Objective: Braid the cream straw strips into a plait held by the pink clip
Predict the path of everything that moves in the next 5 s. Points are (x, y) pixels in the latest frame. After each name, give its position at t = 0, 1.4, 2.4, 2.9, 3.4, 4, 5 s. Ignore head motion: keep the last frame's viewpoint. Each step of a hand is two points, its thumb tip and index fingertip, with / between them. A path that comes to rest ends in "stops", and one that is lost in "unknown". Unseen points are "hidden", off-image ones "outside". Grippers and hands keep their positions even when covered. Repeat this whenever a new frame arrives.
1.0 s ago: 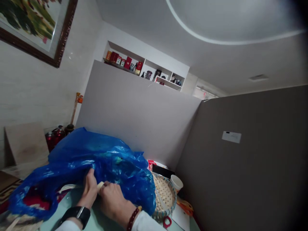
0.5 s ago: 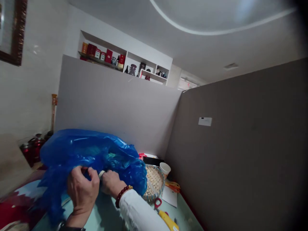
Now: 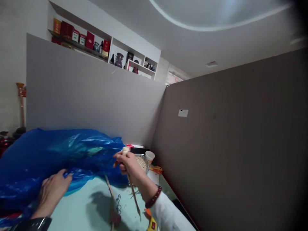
blue plastic bag: (60, 160) (109, 163) stops
cream straw strip: (130, 181) (150, 170) (158, 175) (163, 185) (152, 172) (154, 211) (142, 213)
left hand: (78, 161)/(72, 171) (136, 184)/(147, 169) unknown
right hand: (112, 154)/(110, 158) (156, 162)/(158, 170) (163, 156)/(161, 161) (166, 151)/(164, 157) (154, 165)/(152, 177) (149, 173)/(146, 181) (142, 179)/(146, 181)

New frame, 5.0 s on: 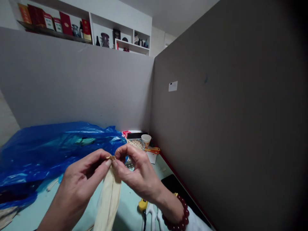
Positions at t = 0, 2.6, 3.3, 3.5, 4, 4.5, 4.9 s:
cream straw strip: (109, 196) (77, 194) (111, 206) (122, 215) outside outside outside
thin cream straw strip: hidden (162, 160) (184, 211) stops
left hand: (112, 159)/(113, 166) (84, 151)/(78, 157) (118, 204)/(111, 186) (118, 224)/(116, 197) (99, 219)/(97, 217) (105, 220)/(97, 227) (110, 216)/(104, 230)
right hand: (111, 163)/(115, 165) (161, 172)/(161, 174) (111, 204)/(110, 205) (128, 186)/(127, 194) (128, 185)/(132, 192) (116, 229)/(111, 225) (117, 223)/(118, 229)

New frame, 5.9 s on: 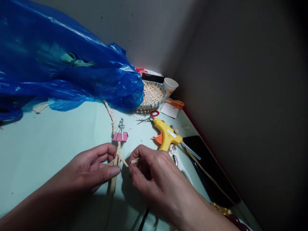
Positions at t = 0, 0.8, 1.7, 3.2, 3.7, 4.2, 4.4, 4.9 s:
cream straw strip: (135, 161) (132, 159) (150, 223) (141, 223) (148, 229) outside outside outside
cream straw plait with pink clip: (119, 144) (118, 145) (114, 146) (112, 151) (115, 153) (118, 154) (115, 156) (113, 155)
left hand: (125, 164)/(121, 162) (122, 164)/(124, 153) (117, 153)/(116, 160) unknown
right hand: (132, 169)/(135, 174) (120, 162)/(119, 164) (121, 160)/(120, 165) (116, 161)/(116, 166) (118, 163)/(112, 167) (126, 169)/(124, 171) (128, 168)/(129, 177) (114, 192)/(107, 189)

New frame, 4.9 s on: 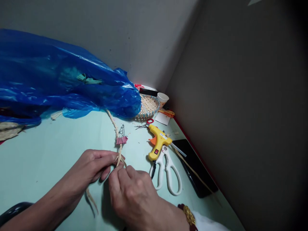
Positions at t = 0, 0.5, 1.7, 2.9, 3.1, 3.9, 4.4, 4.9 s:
cream straw strip: (142, 217) (141, 210) (139, 202) (137, 201) (139, 201) (141, 204) (141, 210) hidden
left hand: (123, 155)/(121, 165) (122, 160)/(120, 158) (119, 161)/(116, 159) unknown
right hand: (118, 179)/(112, 178) (118, 161)/(119, 161) (118, 158)/(115, 164) (117, 156)/(113, 165) (117, 155)/(116, 163) (117, 156)/(116, 162) (121, 162)/(116, 168) (124, 169)/(118, 179)

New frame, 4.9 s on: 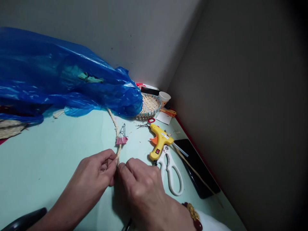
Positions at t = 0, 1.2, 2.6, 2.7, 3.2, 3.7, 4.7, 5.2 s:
cream straw strip: hidden (139, 207) (141, 206) (144, 208) (147, 214) (146, 208) (143, 196) (137, 200)
left hand: (122, 161)/(114, 173) (120, 160)/(111, 154) (120, 157)/(116, 165) (127, 158)/(121, 164) (126, 158)/(119, 167) (125, 162)/(115, 170) (119, 160)/(117, 167) (121, 159)/(119, 168)
right hand: (125, 169)/(119, 178) (115, 159)/(114, 168) (113, 158)/(120, 164) (115, 158)/(121, 163) (122, 163)/(124, 166) (121, 172)/(120, 177) (123, 165)/(124, 162) (120, 160)/(123, 163)

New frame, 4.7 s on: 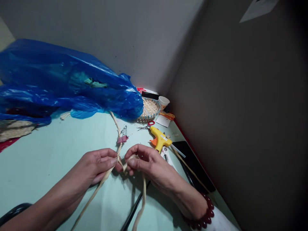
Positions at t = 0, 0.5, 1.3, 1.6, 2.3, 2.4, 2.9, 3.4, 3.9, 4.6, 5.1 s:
cream straw strip: (144, 189) (138, 194) (139, 173) (139, 193) (131, 201) (130, 199) (127, 204) (125, 203) (127, 199) (126, 196) (126, 193)
left hand: (121, 158)/(120, 166) (123, 157)/(122, 167) (125, 163)/(123, 160) (125, 156)/(123, 158) (126, 153)/(121, 157) (126, 153)/(121, 157) (130, 159)/(120, 167) (125, 159)/(121, 160) (123, 156)/(120, 162) (122, 157)/(116, 165) (123, 155)/(117, 166)
right hand: (126, 162)/(127, 160) (123, 158)/(126, 161) (122, 162)/(123, 170) (124, 163)/(123, 159) (122, 167)/(116, 173) (122, 166)/(117, 174) (124, 166)/(121, 167) (123, 157)/(122, 169) (122, 158)/(123, 161) (120, 171)/(119, 168) (118, 157)/(117, 167)

